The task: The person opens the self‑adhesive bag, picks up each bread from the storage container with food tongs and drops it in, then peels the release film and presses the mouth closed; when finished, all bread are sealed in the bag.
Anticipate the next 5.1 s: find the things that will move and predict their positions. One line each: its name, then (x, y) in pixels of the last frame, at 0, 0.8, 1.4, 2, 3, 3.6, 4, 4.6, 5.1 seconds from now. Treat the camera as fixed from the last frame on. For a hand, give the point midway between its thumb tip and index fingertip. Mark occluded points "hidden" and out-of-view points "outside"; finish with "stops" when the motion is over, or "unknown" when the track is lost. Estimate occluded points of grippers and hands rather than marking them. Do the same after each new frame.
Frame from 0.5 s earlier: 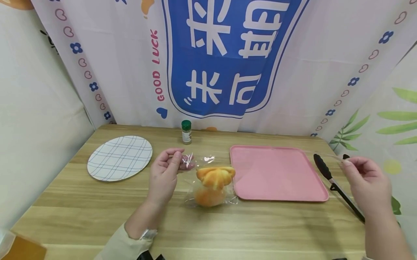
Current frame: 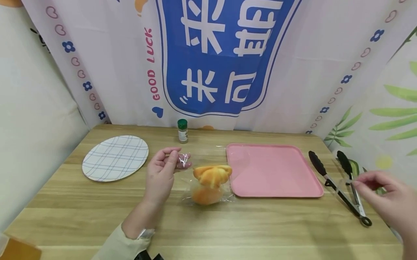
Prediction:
thin clear release film strip: (339, 186) hidden hidden (271, 222) stops
left hand: (174, 150) (174, 151) (174, 151) (174, 150) (170, 153) (170, 157) (169, 161) (175, 160) (174, 160)
right hand: (344, 182) (246, 208) (236, 208) (238, 166) (236, 158) (237, 160) (241, 163) stops

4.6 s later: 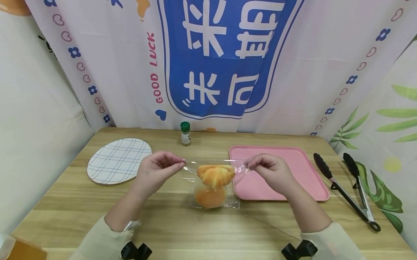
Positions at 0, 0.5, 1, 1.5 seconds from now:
left hand: (177, 163) (176, 162) (182, 155) (196, 167)
right hand: (244, 167) (241, 167) (242, 164) (219, 157)

